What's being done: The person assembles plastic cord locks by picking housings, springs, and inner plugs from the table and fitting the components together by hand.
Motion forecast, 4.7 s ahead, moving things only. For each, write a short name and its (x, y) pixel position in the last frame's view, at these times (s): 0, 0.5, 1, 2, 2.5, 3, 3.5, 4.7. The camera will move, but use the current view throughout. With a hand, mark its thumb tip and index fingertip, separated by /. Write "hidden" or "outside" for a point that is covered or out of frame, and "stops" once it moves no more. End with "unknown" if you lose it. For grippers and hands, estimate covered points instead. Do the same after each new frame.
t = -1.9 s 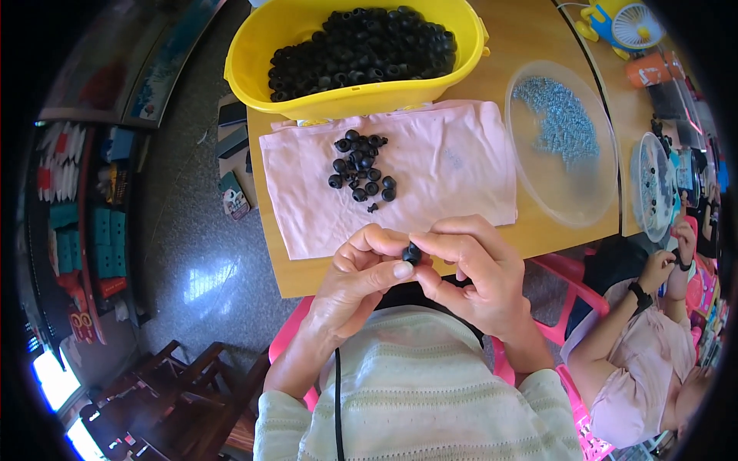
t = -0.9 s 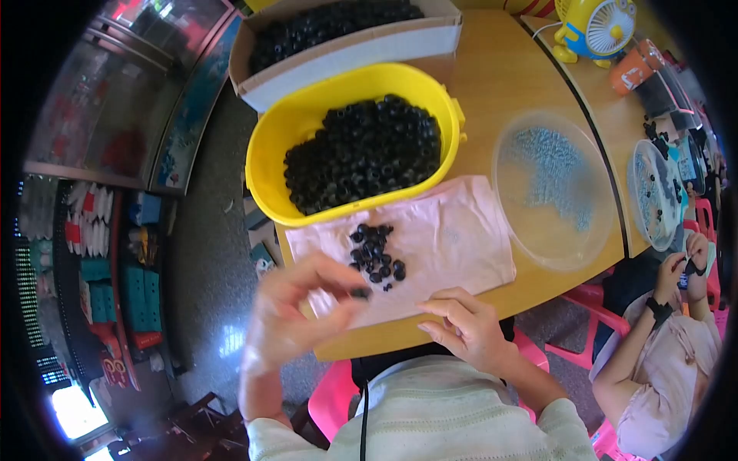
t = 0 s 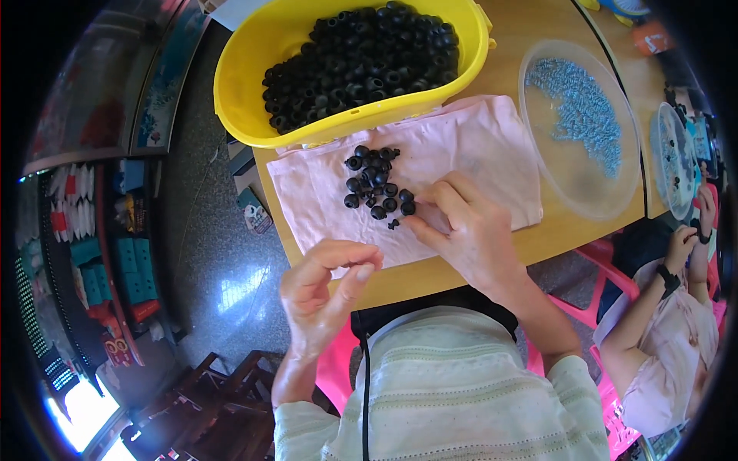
black cord lock housing: (408, 207) (426, 257) (414, 260) (423, 282) (394, 272) (389, 275) (418, 261) (446, 262)
small metal spring: hidden hidden hidden (434, 285) (414, 280) (396, 276) hidden hidden
small black inner plug: (393, 224) (393, 224) (393, 224) (393, 224) (393, 224) (394, 222) (432, 258) (453, 263)
left hand: (368, 270)/(368, 252) (409, 275)/(407, 252) (412, 271)/(407, 246) (419, 292)/(422, 269) (394, 282)/(396, 265) (387, 283)/(386, 266) (411, 270)/(409, 250) (435, 265)/(439, 255)
right hand: (420, 221)/(429, 202) (436, 265)/(439, 248) (485, 189)/(490, 172) (448, 293)/(440, 277) (429, 285)/(409, 266) (417, 225)/(406, 217) (444, 259)/(441, 247) (455, 270)/(457, 247)

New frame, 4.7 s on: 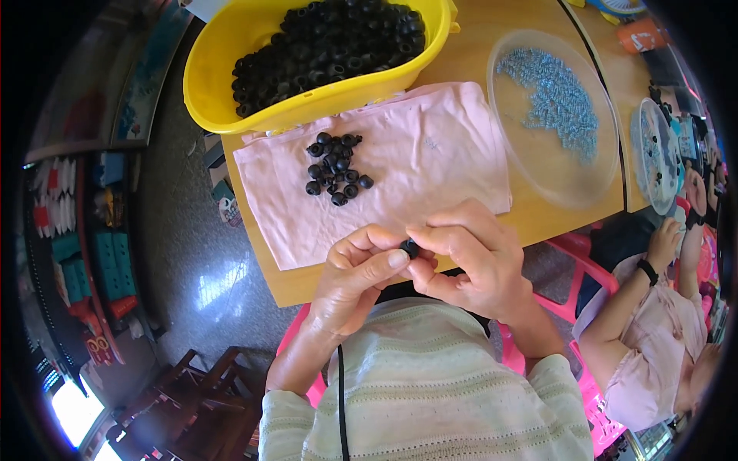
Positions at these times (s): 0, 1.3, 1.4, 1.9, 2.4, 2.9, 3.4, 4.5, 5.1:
black cord lock housing: hidden hidden hidden hidden hidden (348, 172) hidden (377, 238) (409, 266)
left hand: (398, 252)/(403, 243) (256, 126)/(261, 81) (294, 184)/(298, 150) (333, 172)/(336, 143) (352, 184)/(367, 165) (332, 191)/(340, 168) (384, 231)/(392, 211) (368, 253)/(375, 229) (394, 271)/(408, 248)
right hand: (419, 258)/(419, 233) (417, 200)/(410, 173) (397, 179)/(388, 149) (382, 159)/(363, 138) (413, 187)/(411, 171) (456, 183)/(456, 171) (443, 157)/(448, 149) (461, 195)/(458, 187) (435, 283)/(436, 274)

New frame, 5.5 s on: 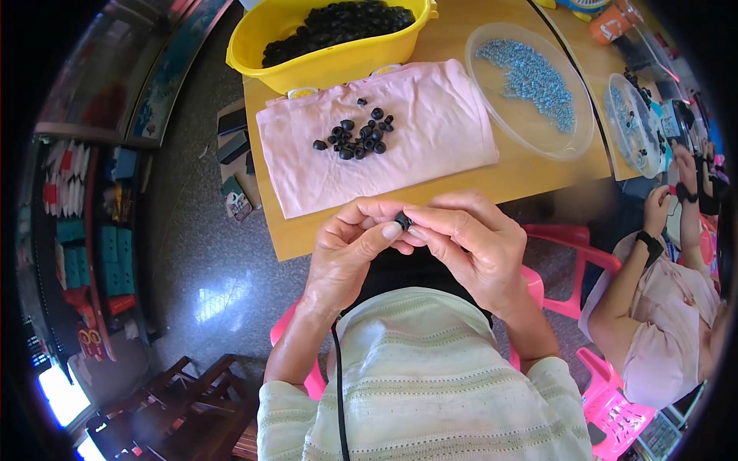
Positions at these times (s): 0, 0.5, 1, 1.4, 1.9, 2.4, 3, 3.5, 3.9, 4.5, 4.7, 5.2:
black cord lock housing: (402, 220) (394, 205) (380, 198) (368, 185) (390, 186) (386, 187) (394, 166) (408, 184) (391, 118) hidden hidden hidden
small metal spring: (406, 197) (396, 206) (383, 198) (370, 186) (392, 184) hidden hidden hidden hidden hidden hidden hidden
small black inner plug: (362, 101) (362, 101) (360, 99) (369, 103) (402, 173) (393, 178) (400, 168) hidden hidden hidden hidden hidden
left hand: (392, 223)/(400, 208) (380, 207)/(396, 192) (370, 198)/(375, 192) (361, 193)/(364, 180) (377, 194)/(385, 178) (378, 198)/(379, 180) (386, 176)/(385, 164) (399, 190)/(395, 177) (387, 121)/(381, 105) outside outside (225, 93)/(249, 68)
right hand: (423, 229)/(418, 209) (447, 180)/(440, 160) (372, 101)/(373, 95) (381, 108)/(380, 100) (417, 171)/(404, 160) (405, 177)/(397, 168) (411, 183)/(400, 144) (417, 190)/(420, 167) (421, 173)/(428, 118) (433, 158)/(428, 130) (421, 146)/(415, 129) (386, 117)/(389, 110)

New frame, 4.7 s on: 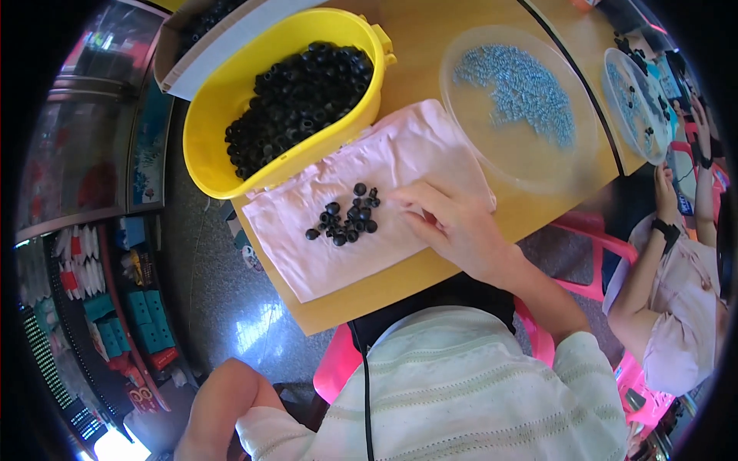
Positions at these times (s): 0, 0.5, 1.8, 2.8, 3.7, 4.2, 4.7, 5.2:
black cord lock housing: (360, 189) (360, 190) (399, 272) (369, 261) (394, 267) (392, 268) (371, 258) (377, 267)
left hand: (195, 124)/(220, 81) (210, 315)/(214, 267) (376, 312)/(365, 275) (368, 271)/(370, 249) (391, 271)/(384, 255) (386, 277)/(387, 256) (366, 262)/(372, 250) (372, 276)/(371, 260)
right hand: (412, 217)/(402, 202) (371, 190)/(373, 181) (416, 281)/(414, 260) (403, 197)/(382, 186) (483, 123)/(481, 116) (405, 271)/(399, 256) (398, 268)/(374, 254) (391, 197)/(384, 189)

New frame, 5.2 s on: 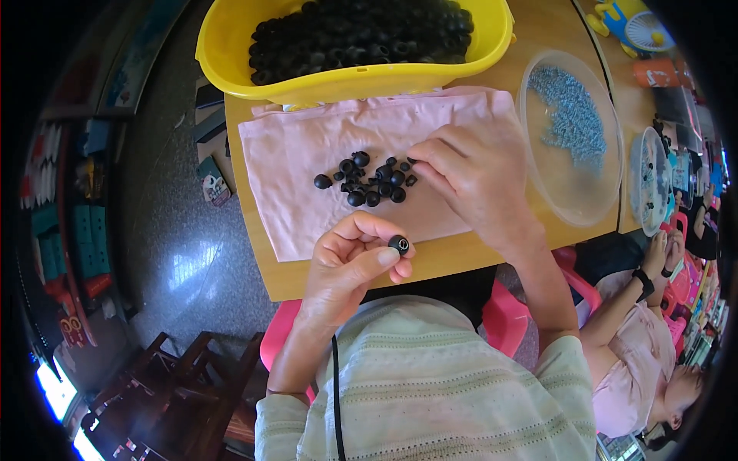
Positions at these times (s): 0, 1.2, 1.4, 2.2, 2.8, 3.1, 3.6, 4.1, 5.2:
black cord lock housing: (399, 244) (426, 264) (433, 265) (366, 236) hidden hidden hidden hidden hidden
small black inner plug: (412, 160) (439, 265) (436, 265) hidden hidden hidden hidden hidden hidden
black cord lock housing: hidden hidden hidden hidden hidden (408, 187) (411, 262) (389, 252) (398, 238)
left hand: (390, 253)/(391, 234) (414, 273)/(415, 256) (421, 270)/(422, 257) (365, 248)/(353, 221) unknown
right hand: (430, 170)/(430, 158) (447, 278)/(445, 255) (442, 277)/(447, 250) (413, 224)/(413, 196) (411, 196)/(407, 176) (415, 204)/(416, 184) (420, 276)/(424, 255) (428, 233)/(429, 215) (538, 169)/(544, 160)

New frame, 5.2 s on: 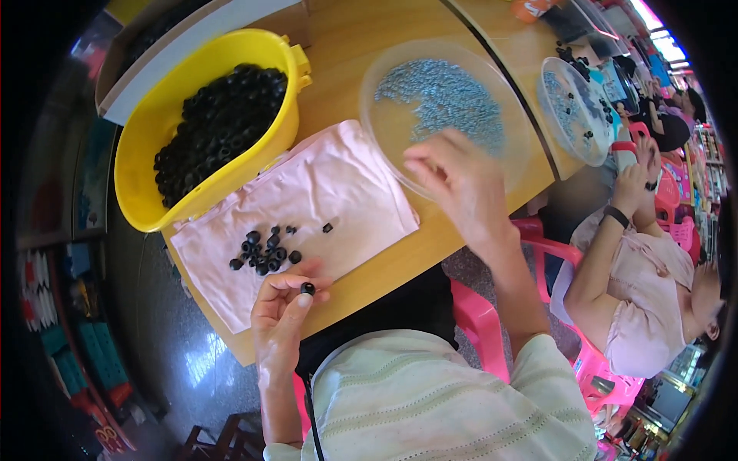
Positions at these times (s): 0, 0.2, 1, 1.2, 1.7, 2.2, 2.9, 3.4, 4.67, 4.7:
black cord lock housing: (308, 288) (312, 277) (322, 286) (322, 292) (309, 286) (285, 239) (281, 239) (283, 234) stops
tangled small metal springs: hidden (420, 138) (338, 193) (321, 210) (321, 207) (316, 217) (307, 226) stops
left hand: (309, 296)/(306, 282) (314, 285)/(309, 270) (323, 294)/(317, 279) (323, 299)/(316, 284) (308, 294)/(307, 277) (301, 240)/(299, 220) (299, 235)/(298, 222) (305, 233)/(300, 216) stops
right hand: (414, 171)/(415, 161) (430, 148)/(433, 141) (352, 199)/(342, 182) (353, 199)/(343, 181) (335, 208)/(331, 198) (329, 216)/(319, 200) (322, 226)/(315, 216) (320, 219)/(319, 216) stops

